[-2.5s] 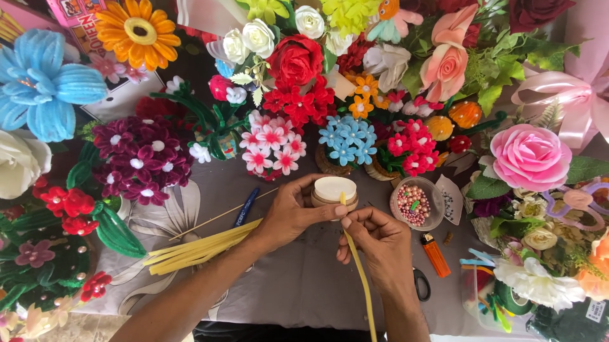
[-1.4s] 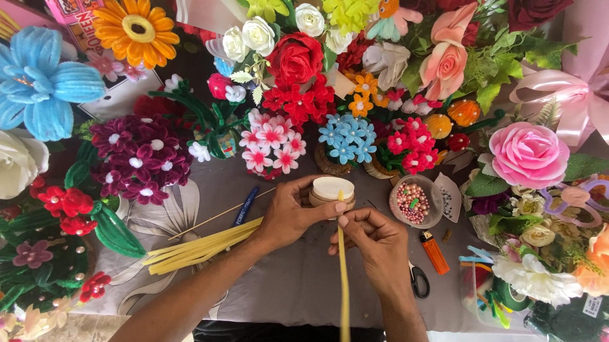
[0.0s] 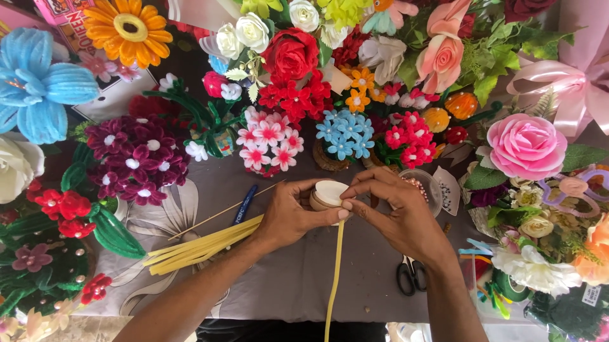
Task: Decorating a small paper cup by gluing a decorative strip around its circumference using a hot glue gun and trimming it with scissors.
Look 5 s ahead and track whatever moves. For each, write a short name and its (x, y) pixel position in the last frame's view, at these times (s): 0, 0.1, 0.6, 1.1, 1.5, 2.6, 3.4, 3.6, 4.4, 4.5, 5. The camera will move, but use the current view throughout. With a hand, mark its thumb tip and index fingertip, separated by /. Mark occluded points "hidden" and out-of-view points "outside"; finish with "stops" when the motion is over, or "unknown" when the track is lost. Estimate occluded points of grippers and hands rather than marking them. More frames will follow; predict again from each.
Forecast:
single yellow pipe cleaner: (336, 276) (336, 276) (340, 268) (348, 267) (362, 270) (374, 220) (409, 203) (404, 212) (403, 212) (398, 216) (390, 225)
blue-handled wire cutters: (245, 205) (245, 205) (245, 205) (245, 205) (245, 205) (245, 205) (245, 205) (245, 205) (261, 249) (264, 254) (277, 290)
left hand: (346, 217)/(337, 186) (347, 217)/(337, 186) (345, 208)/(335, 180) (335, 193)/(335, 176) (333, 194)/(344, 181) (340, 219)/(339, 185) (322, 199)/(329, 168) (322, 203)/(329, 164) (321, 204)/(330, 165) (323, 204)/(331, 165) (331, 213)/(338, 181)
right hand: (348, 202)/(343, 196) (347, 202)/(343, 198) (351, 198)/(351, 189) (340, 215)/(335, 228) (344, 214)/(337, 223) (357, 219)/(348, 224) (324, 244)/(323, 223) (285, 235)/(277, 228) (280, 245)/(272, 238) (280, 248)/(271, 242) (297, 288)/(280, 282)

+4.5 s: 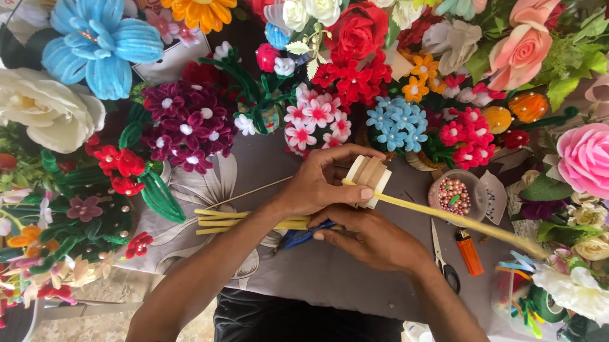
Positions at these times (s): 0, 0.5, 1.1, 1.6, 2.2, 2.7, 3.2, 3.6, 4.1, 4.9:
small paper cup with brown band: (366, 181) (372, 190) (372, 193) (377, 192) (380, 193) (379, 190) (380, 186) (375, 185) stops
single yellow pipe cleaner: (452, 218) (437, 225) (432, 217) (440, 216) (442, 219) (442, 218) (446, 211) (441, 210) (434, 200) (436, 199)
blue-handled wire cutters: (303, 236) (316, 274) (385, 277) (407, 232) (401, 233) (402, 237) (411, 250) (400, 234) stops
left hand: (371, 194)/(382, 154) (376, 204)/(385, 173) (378, 209)/(381, 174) (384, 209)/(387, 172) (387, 210)/(391, 174) (387, 206)/(391, 171) (389, 200)/(386, 169) (382, 198)/(379, 169) stops
right hand: (319, 232)/(309, 225) (335, 275)/(317, 266) (407, 296)/(403, 281) (405, 257)/(412, 251) (396, 251)/(418, 217) (395, 248)/(423, 229) (420, 257)/(395, 243) (409, 241)/(385, 238) (405, 235)/(384, 237) (407, 231)/(382, 236)

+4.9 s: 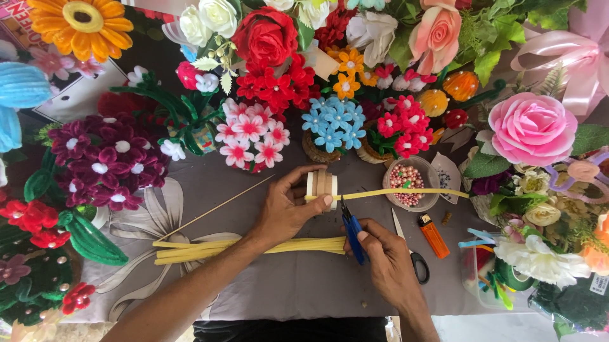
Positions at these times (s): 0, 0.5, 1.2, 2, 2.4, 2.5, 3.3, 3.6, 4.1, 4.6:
single yellow pipe cleaner: (390, 191) (391, 194) (398, 198) (399, 200) (400, 200) (400, 201) (402, 221) (417, 242) (387, 210) (354, 230)
blue-handled wire cutters: (353, 233) (352, 233) (352, 229) (343, 243) stops
left hand: (330, 200)/(327, 171) (331, 201)/(328, 172) (324, 196)/(318, 164) (328, 201)/(321, 166) (330, 201)/(322, 166) (330, 201)/(322, 165) (334, 204)/(320, 160) (335, 209)/(331, 170) (320, 193)/(336, 171) (322, 202)/(334, 174)
right hand: (362, 230)/(341, 238) (362, 228)/(347, 249) (348, 240)/(366, 213) (335, 205)/(343, 198) (338, 204)/(342, 195) (339, 202)/(341, 194) (359, 200)/(365, 195) (362, 203)/(369, 204) (371, 199)/(373, 196) (347, 213)/(345, 202)

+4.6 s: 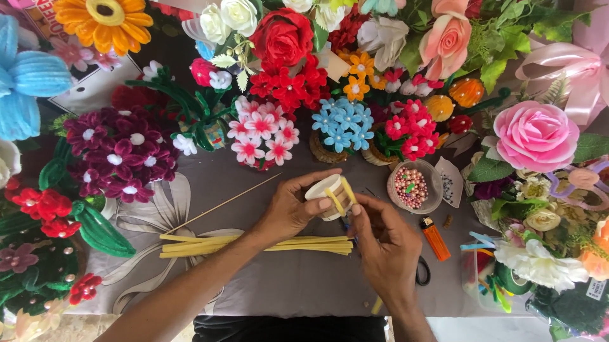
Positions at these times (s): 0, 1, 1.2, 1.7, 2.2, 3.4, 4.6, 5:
small paper cup with brown band: (331, 197) (330, 200) (330, 200) (330, 202) (326, 216) (318, 231) (317, 234) (321, 217)
single yellow pipe cleaner: (362, 228) (369, 230) (369, 230) (367, 231) (364, 214) (359, 215) (355, 220) (365, 205)
left hand: (330, 200)/(341, 174) (336, 212)/(341, 176) (336, 212)/(342, 176) (335, 211)/(342, 176) (325, 220)/(340, 206) (327, 203)/(323, 219) (326, 208)/(321, 222) (324, 191)/(325, 210)
right hand: (355, 211)/(353, 201) (345, 217)/(349, 222) (346, 218)/(348, 222) (346, 217)/(346, 222) (330, 243)/(331, 206) (328, 234)/(331, 221) (328, 234)/(332, 228) (338, 224)/(343, 206)

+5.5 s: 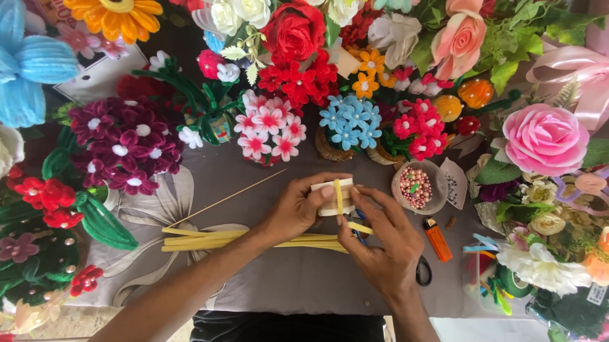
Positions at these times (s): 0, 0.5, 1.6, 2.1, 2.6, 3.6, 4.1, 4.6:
single yellow pipe cleaner: (362, 228) (343, 234) (345, 229) (344, 226) (349, 221) (359, 216) (355, 215) (378, 204)
left hand: (332, 187)/(352, 180) (335, 193)/(347, 180) (333, 194)/(343, 174) (334, 195)/(343, 172) (332, 194)/(342, 169) (337, 203)/(342, 168) (338, 204)/(339, 169) (332, 193)/(336, 168)
right hand: (342, 214)/(355, 192) (342, 214)/(348, 197) (342, 206)/(349, 194) (343, 204)/(349, 196) (341, 205)/(349, 197) (347, 210)/(356, 197) (345, 208)/(350, 197) (356, 208)/(362, 188)

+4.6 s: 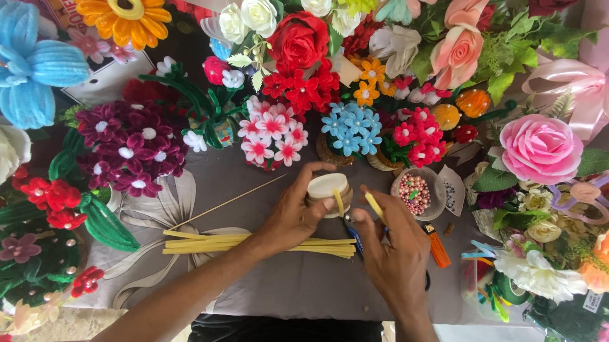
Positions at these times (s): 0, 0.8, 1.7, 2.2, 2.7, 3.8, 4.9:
single yellow pipe cleaner: (378, 209) (346, 231) (353, 263) (352, 266) (336, 262) (330, 271) (344, 258)
left hand: (332, 198)/(336, 174) (324, 198)/(342, 180) (338, 204)/(343, 183) (335, 203)/(341, 183) (334, 201)/(339, 184) (339, 212)/(344, 192) (330, 192)/(337, 178)
right hand: (357, 213)/(362, 194) (342, 212)/(345, 211) (335, 216)/(337, 219) (333, 216)/(336, 219) (336, 221)/(340, 216) (342, 204)/(336, 198) (333, 217)/(333, 222)

